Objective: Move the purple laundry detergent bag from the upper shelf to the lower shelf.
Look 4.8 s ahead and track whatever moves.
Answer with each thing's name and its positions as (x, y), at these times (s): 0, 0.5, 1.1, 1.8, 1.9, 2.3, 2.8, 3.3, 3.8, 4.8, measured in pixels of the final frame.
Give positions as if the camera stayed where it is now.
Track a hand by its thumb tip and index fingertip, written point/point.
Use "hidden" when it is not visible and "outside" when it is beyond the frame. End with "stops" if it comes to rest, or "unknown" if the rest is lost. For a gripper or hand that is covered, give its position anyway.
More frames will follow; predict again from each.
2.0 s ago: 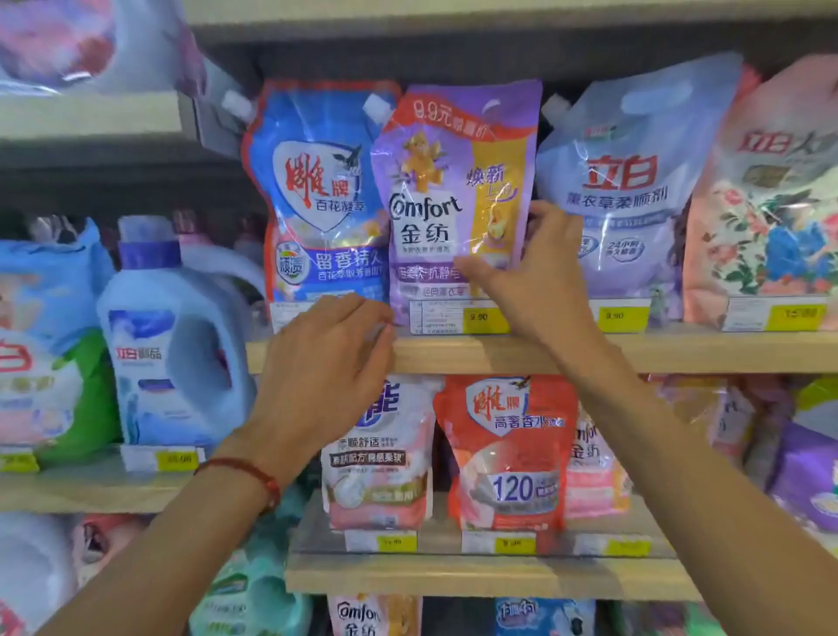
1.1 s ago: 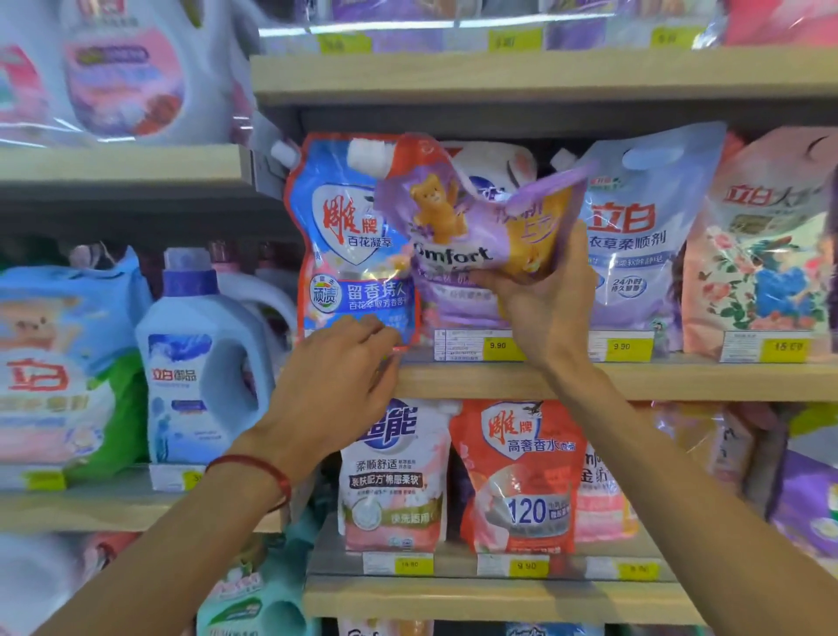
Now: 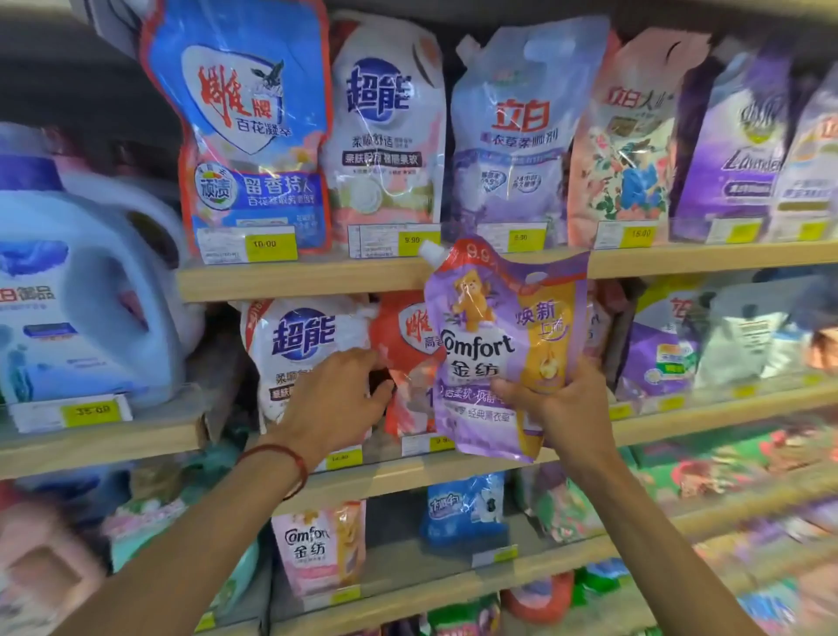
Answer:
purple Comfort detergent pouch: (504, 349) (540, 371) (555, 369) (558, 377) (557, 379) (563, 391) (506, 388) (454, 358) (423, 366) (428, 363)
red detergent pouch: (409, 361) (434, 363) (440, 360) (442, 356) (441, 358) (443, 389) (360, 404) (320, 427) (321, 417) (315, 432)
left hand: (391, 380)/(384, 368) (443, 394)/(415, 366) (445, 388)/(435, 372) (438, 393)/(427, 373) (432, 398)/(425, 376) (415, 412)/(401, 381) (364, 429)/(356, 405) (316, 441)/(312, 415) (318, 439)/(312, 437) (305, 448)/(301, 456)
right hand: (494, 388)/(515, 369) (538, 403)/(548, 377) (548, 394)/(563, 388) (549, 406)/(561, 389) (547, 410)/(556, 390) (553, 420)/(566, 402) (498, 421)/(509, 397) (448, 380)/(461, 372) (424, 389)/(431, 372) (435, 419)/(436, 399)

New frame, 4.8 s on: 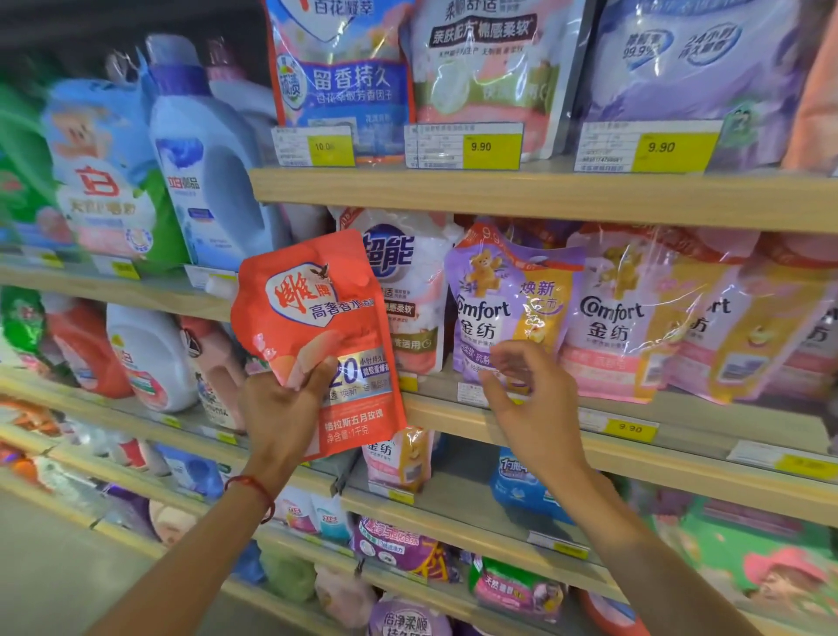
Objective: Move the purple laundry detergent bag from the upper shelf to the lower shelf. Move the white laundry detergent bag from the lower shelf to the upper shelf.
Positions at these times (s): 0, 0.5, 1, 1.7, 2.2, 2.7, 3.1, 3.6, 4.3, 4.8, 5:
red detergent pouch: (325, 344) (240, 320) (227, 313) (199, 324) (238, 314) (326, 305) (346, 288) (371, 282) (368, 288) (371, 298) (371, 298)
white detergent pouch: (409, 288) (379, 288) (370, 287) (353, 288) (391, 293) (465, 349) (469, 359) (456, 355) (425, 366) (432, 383) (457, 355)
left hand: (337, 356)/(325, 362) (248, 334)/(246, 341) (233, 328)/(226, 339) (205, 342)/(201, 335) (236, 326)/(248, 321) (320, 320)/(336, 316) (346, 288)/(348, 305) (369, 287)/(372, 287) (362, 322)/(343, 292) (411, 456)/(423, 400) (425, 433)/(427, 385)
right hand: (484, 374)/(490, 353) (376, 340)/(419, 307) (356, 335)/(383, 307) (377, 328)/(379, 315) (405, 353)/(414, 346) (473, 408)/(501, 384) (477, 409)/(504, 393) (470, 407)/(492, 392) (445, 422)/(455, 407) (450, 453)/(462, 428) (469, 443)/(487, 387)

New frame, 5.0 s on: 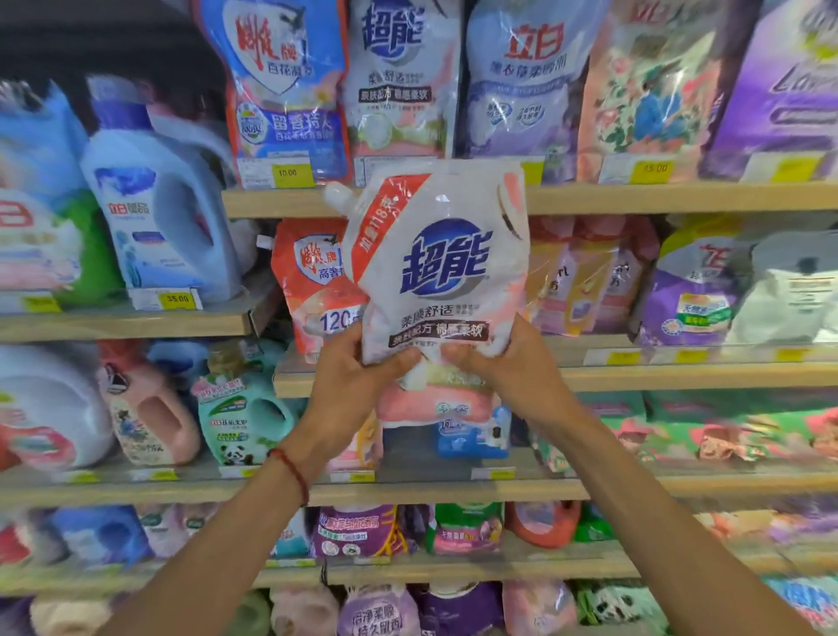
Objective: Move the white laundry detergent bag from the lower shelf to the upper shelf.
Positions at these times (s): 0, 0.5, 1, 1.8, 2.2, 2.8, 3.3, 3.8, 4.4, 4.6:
white detergent pouch: (437, 291) (444, 133) outside (410, 45) (407, 74) (406, 79) (401, 79) (403, 79) (395, 108) (395, 108)
left hand: (414, 357)/(409, 327) (423, 195)/(399, 179) (383, 78)/(365, 62) (380, 104)/(358, 93) (382, 100)/(370, 96) (382, 96)/(363, 121) (362, 115)/(345, 109) (397, 117)/(342, 31) (379, 128)/(357, 91) (400, 206)/(399, 195)
right hand: (447, 349)/(450, 318) (473, 212)/(493, 166) (432, 82)/(462, 47) (423, 106)/(445, 78) (410, 112)/(432, 94) (417, 108)/(430, 114) (470, 140)/(466, 140) (411, 125)/(456, 39) (453, 141)/(457, 124) (465, 219)/(460, 212)

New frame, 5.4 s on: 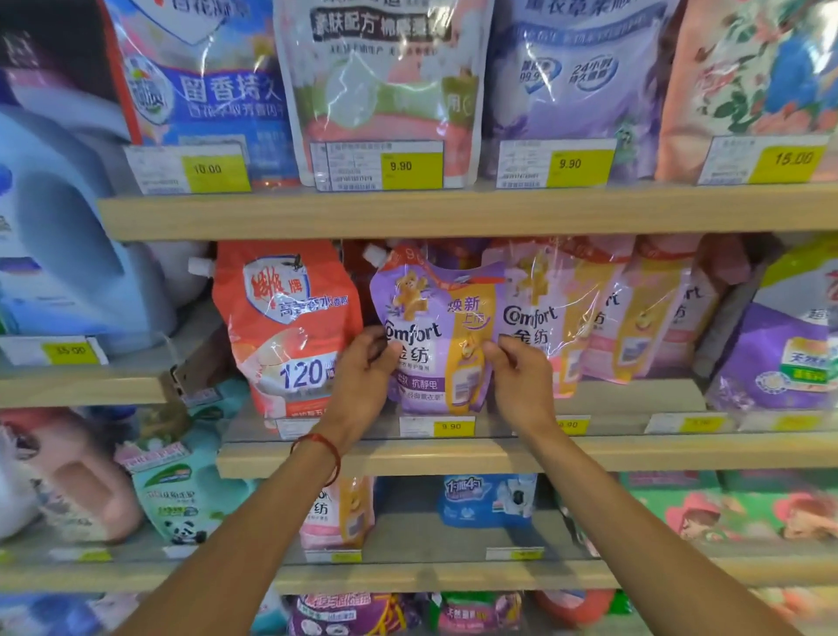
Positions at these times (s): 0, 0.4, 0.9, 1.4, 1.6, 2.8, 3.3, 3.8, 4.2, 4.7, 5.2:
purple Comfort detergent pouch: (437, 337) (439, 336) (451, 336) (450, 332) (451, 336) (453, 326) stops
red detergent pouch: (288, 334) (288, 334) (288, 334) (288, 334) (288, 334) (288, 334) (269, 330) (276, 332) (287, 331) (310, 328) (316, 331)
left hand: (392, 349)/(395, 333) (403, 350)/(405, 352) (396, 348)/(412, 345) (376, 335)/(388, 341) (388, 339)/(394, 339) (309, 389)/(304, 372) (234, 373)/(258, 362) (236, 374)/(259, 384) (243, 377)/(271, 369) (247, 374)/(260, 373) (247, 362)/(262, 363)
right hand: (487, 345)/(484, 368) (494, 341)/(485, 365) (501, 337)/(494, 364) (502, 341)/(495, 365) (500, 355)/(494, 360) (410, 406)/(417, 387) (364, 355)/(362, 342) (367, 356)/(357, 361) (356, 338)/(359, 344) (388, 329)/(385, 357) (382, 355)/(377, 357)

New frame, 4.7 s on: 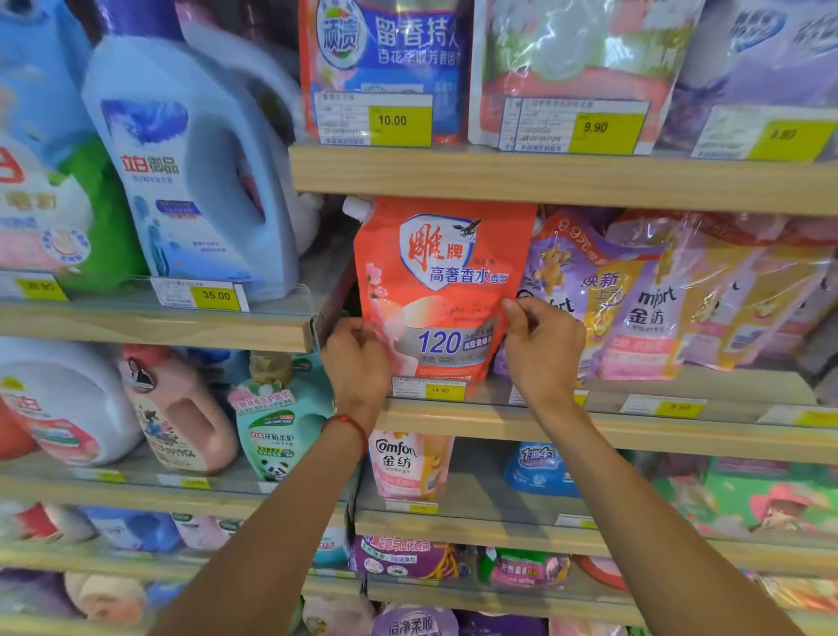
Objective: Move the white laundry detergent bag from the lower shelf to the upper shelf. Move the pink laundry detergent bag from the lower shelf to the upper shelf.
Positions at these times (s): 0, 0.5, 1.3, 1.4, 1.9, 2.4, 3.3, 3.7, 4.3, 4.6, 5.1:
pink Comfort detergent pouch: (411, 467) (411, 467) (411, 467) (411, 467) (411, 467) (411, 467) (411, 467) (411, 467) (411, 467) (407, 447) (409, 450)
left hand: (365, 331)/(378, 331) (365, 320)/(380, 322) (399, 323)/(392, 314) (398, 323)/(392, 316) (423, 350)/(378, 307) (414, 334)/(374, 308) (399, 398)/(372, 363) (401, 542)/(387, 505) (376, 510)/(360, 475) (389, 480)/(373, 444) (393, 489)/(378, 451)
right hand: (512, 298)/(507, 325) (499, 323)/(494, 324) (461, 335)/(494, 326) (461, 330)/(495, 323) (425, 344)/(465, 323) (423, 334)/(472, 320) (461, 408)/(474, 387) (475, 546)/(488, 514) (446, 511)/(458, 483) (427, 481)/(462, 445) (411, 494)/(439, 462)

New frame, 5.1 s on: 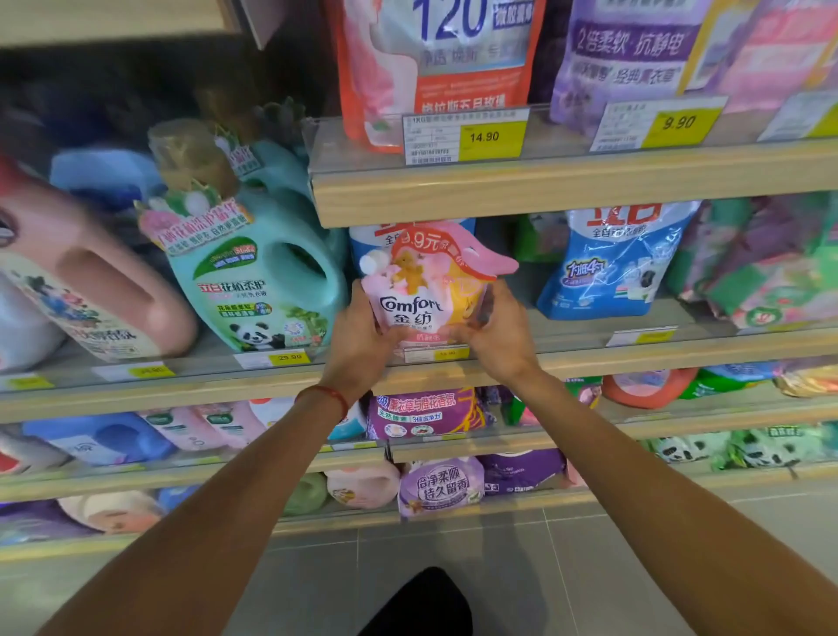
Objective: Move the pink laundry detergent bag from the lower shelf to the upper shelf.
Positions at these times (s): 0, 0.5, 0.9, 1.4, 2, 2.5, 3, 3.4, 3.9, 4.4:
pink Comfort detergent pouch: (426, 286) (454, 299) (529, 272) outside outside outside outside outside outside outside
left hand: (414, 333)/(386, 291) (410, 318)/(398, 298) (510, 304)/(458, 282) (837, 267)/(790, 220) outside outside outside outside outside outside/(830, 176)
right hand: (438, 334)/(467, 292) (469, 325)/(487, 290) (550, 321)/(573, 289) outside outside outside outside outside outside outside

